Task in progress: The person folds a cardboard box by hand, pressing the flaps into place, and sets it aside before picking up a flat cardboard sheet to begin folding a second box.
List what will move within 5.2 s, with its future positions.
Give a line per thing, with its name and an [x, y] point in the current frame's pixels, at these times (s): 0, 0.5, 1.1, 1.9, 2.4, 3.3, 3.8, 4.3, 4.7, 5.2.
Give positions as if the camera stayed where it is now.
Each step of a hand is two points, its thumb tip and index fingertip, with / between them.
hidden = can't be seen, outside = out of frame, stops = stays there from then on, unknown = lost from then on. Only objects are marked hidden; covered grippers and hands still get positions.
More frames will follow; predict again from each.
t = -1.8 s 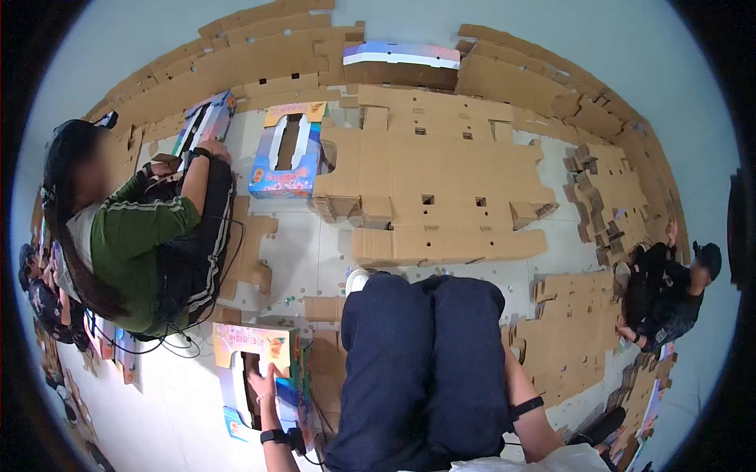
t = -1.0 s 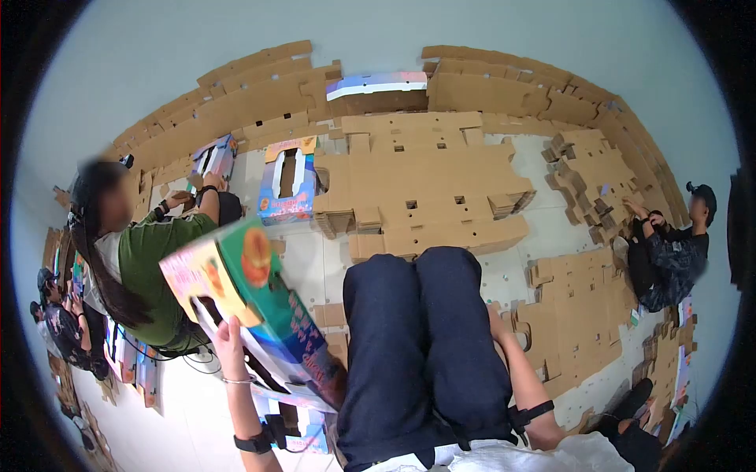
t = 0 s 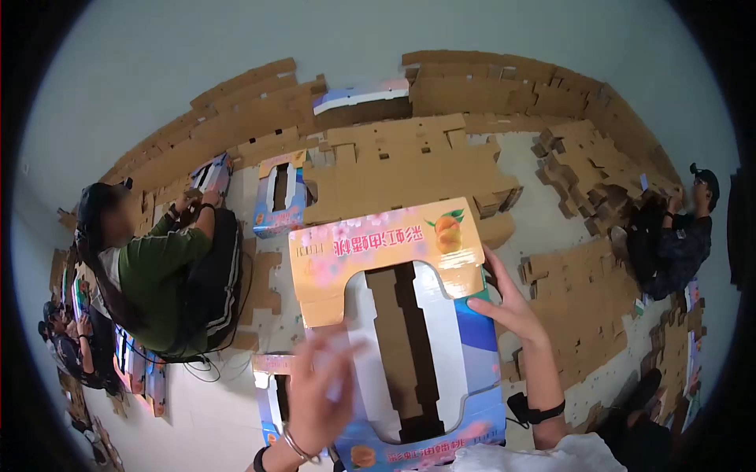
colorful peach-print cardboard box: [399, 336] [394, 327] [395, 321] [391, 323] [402, 331] [398, 328] [399, 327] [411, 298] stops
left hand: [350, 375]/[357, 337] [323, 315]/[293, 283] [300, 319]/[292, 286] [303, 314]/[290, 274] [334, 320]/[328, 305] [327, 323]/[322, 306] [330, 319]/[323, 302] [346, 293]/[319, 273] [340, 298]/[325, 280] [345, 299]/[337, 283]
right hand: [469, 302]/[476, 247] [471, 280]/[475, 253] [478, 277]/[483, 257] [479, 284]/[486, 261] [486, 381]/[485, 386] [483, 380]/[496, 392] [463, 377]/[467, 370] [372, 410]/[386, 399] [355, 413]/[375, 402] [358, 418]/[374, 410]

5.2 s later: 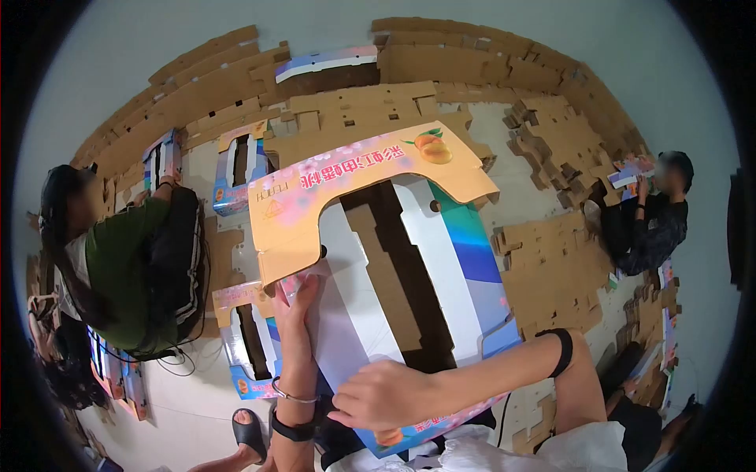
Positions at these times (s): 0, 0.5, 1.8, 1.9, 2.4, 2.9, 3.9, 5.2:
colorful peach-print cardboard box: [387, 277] [384, 277] [391, 282] [392, 281] [386, 254] [376, 242] [338, 242] [369, 230]
left hand: [312, 279]/[301, 260] [309, 279]/[300, 264] [306, 278]/[290, 255] [306, 274]/[284, 255] [303, 255]/[273, 231] [300, 238]/[274, 219] [257, 195]/[230, 181] [262, 189]/[240, 177]
right hand: [340, 416]/[356, 405] [360, 420]/[351, 412] [500, 198]/[504, 134] [483, 194]/[486, 124] [439, 103]/[430, 106] [407, 82]/[404, 99] [520, 395]/[478, 366] [519, 247]/[520, 213]

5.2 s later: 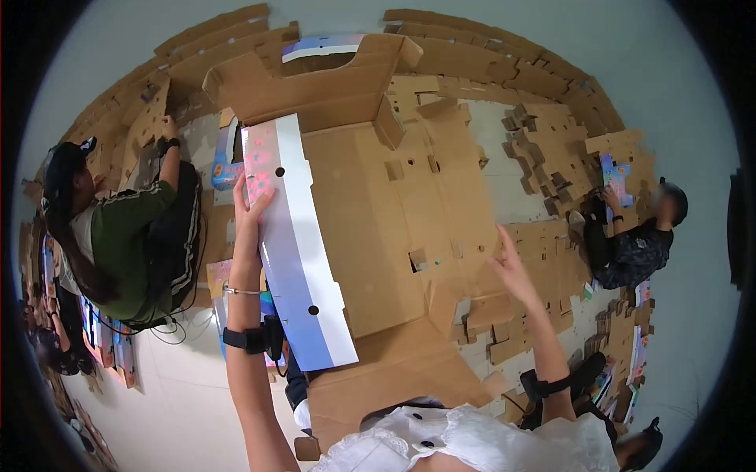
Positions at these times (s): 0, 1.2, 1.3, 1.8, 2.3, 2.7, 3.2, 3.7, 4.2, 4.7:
colorful peach-print cardboard box: [360, 230] [351, 217] [352, 220] [340, 220] [329, 217] [329, 210] [330, 212] [323, 219] [334, 216] [476, 193]
left hand: [271, 190]/[249, 172] [274, 195]/[254, 175] [273, 193]/[254, 174] [226, 198]/[249, 185] [223, 309]/[190, 276] [285, 328]/[279, 276] [301, 368]/[297, 339] [303, 390]/[286, 364] [281, 375]/[275, 351] [395, 300]/[411, 276]
right hand: [490, 257]/[496, 226] [393, 105]/[390, 109] [373, 133]/[374, 131] [265, 267]/[250, 218] [292, 304]/[256, 285] [387, 336]/[362, 313] [411, 336]/[391, 320] [475, 281]/[477, 270] [473, 255]/[470, 253] [571, 294]/[571, 296]

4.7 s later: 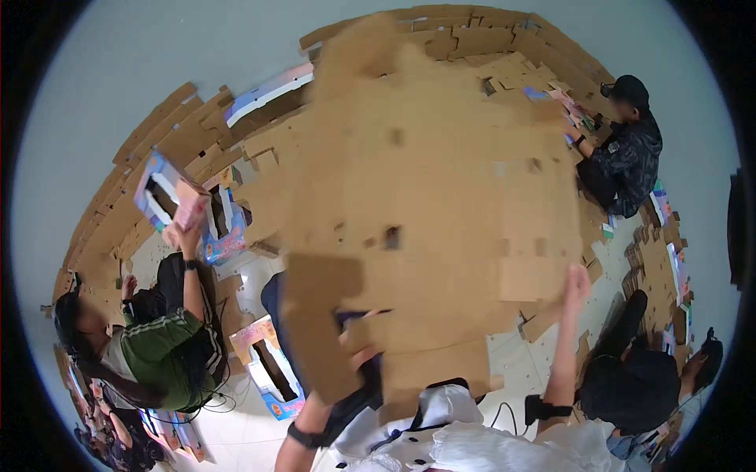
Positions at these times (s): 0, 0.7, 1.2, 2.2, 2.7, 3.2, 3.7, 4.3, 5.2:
colorful peach-print cardboard box: [431, 206] [532, 261] [524, 261] [529, 260] [541, 262] [533, 260] [543, 256] [530, 249] [506, 248]
left hand: [372, 349]/[379, 324] [397, 324]/[404, 311] [379, 337]/[388, 334] [373, 341]/[379, 337] [367, 344]/[373, 339] [370, 337]/[375, 332] stops
right hand: [576, 267]/[577, 267] [519, 333]/[522, 329] [473, 300]/[479, 281] [477, 278]/[484, 261] [499, 281]/[504, 272] [463, 274]/[480, 255] [479, 276]/[481, 268] [468, 276]/[475, 267] [449, 269]/[449, 264]

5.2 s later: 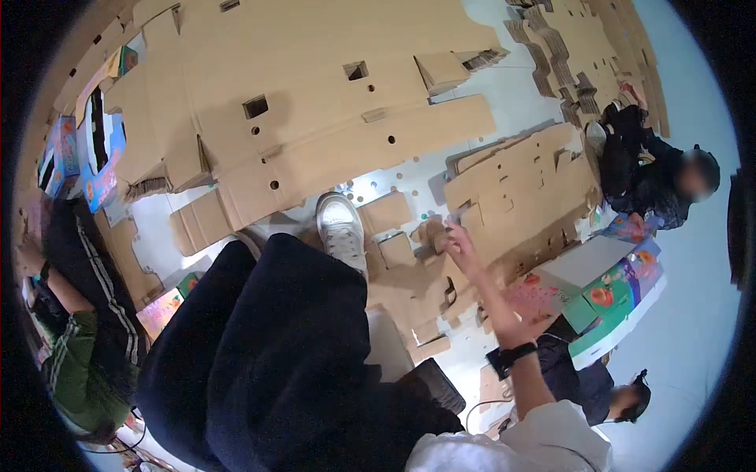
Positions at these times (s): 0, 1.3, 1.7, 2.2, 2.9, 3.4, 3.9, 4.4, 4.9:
colorful peach-print cardboard box: [520, 218] [519, 207] [522, 223] [541, 223] stops
colorful peach-print cardboard box: [165, 310] [165, 310] [165, 310] [165, 310] [200, 339] [178, 363] outside outside outside
left hand: [355, 464]/[368, 458] outside outside outside [219, 326]/[196, 341] [196, 357]/[173, 371] unknown
right hand: [447, 240]/[447, 231] [475, 254]/[468, 254] [458, 255]/[446, 270] [333, 180]/[336, 138] [366, 258]/[360, 241] [363, 295]/[358, 278] [478, 389]/[471, 365] outside outside

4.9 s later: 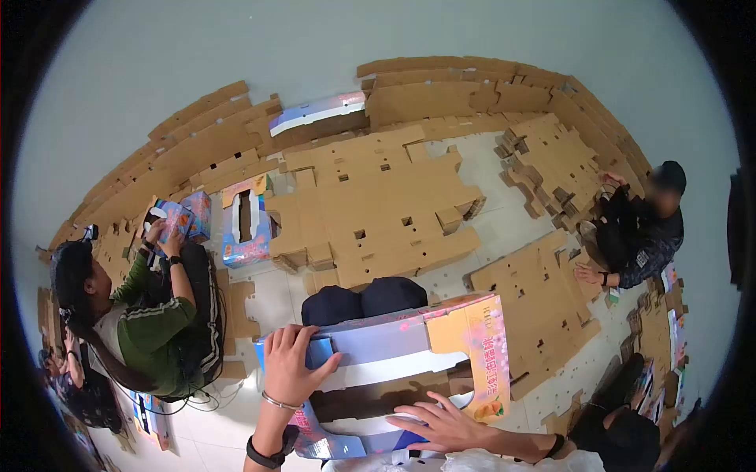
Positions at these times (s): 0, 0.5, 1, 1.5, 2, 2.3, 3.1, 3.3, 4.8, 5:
colorful peach-print cardboard box: [390, 378] [383, 349] [381, 323] [379, 339] [378, 336] [381, 337] [386, 342] [388, 335] [359, 319] [370, 316]
left hand: [338, 358]/[316, 333] [293, 362]/[272, 345] [336, 413]/[324, 387] [321, 339]/[286, 309] [328, 334]/[291, 300] [334, 333]/[292, 301] [352, 344]/[326, 314] [350, 349]/[311, 311] [314, 338]/[278, 290] [320, 328]/[284, 280]
right hand: [407, 450]/[389, 418] [418, 398]/[408, 371] [418, 285]/[429, 244] [429, 287]/[435, 275] [449, 256]/[452, 263] [392, 302]/[380, 261] [276, 311]/[260, 301] [340, 430]/[311, 419] [447, 366]/[450, 359] [448, 363]/[454, 364]

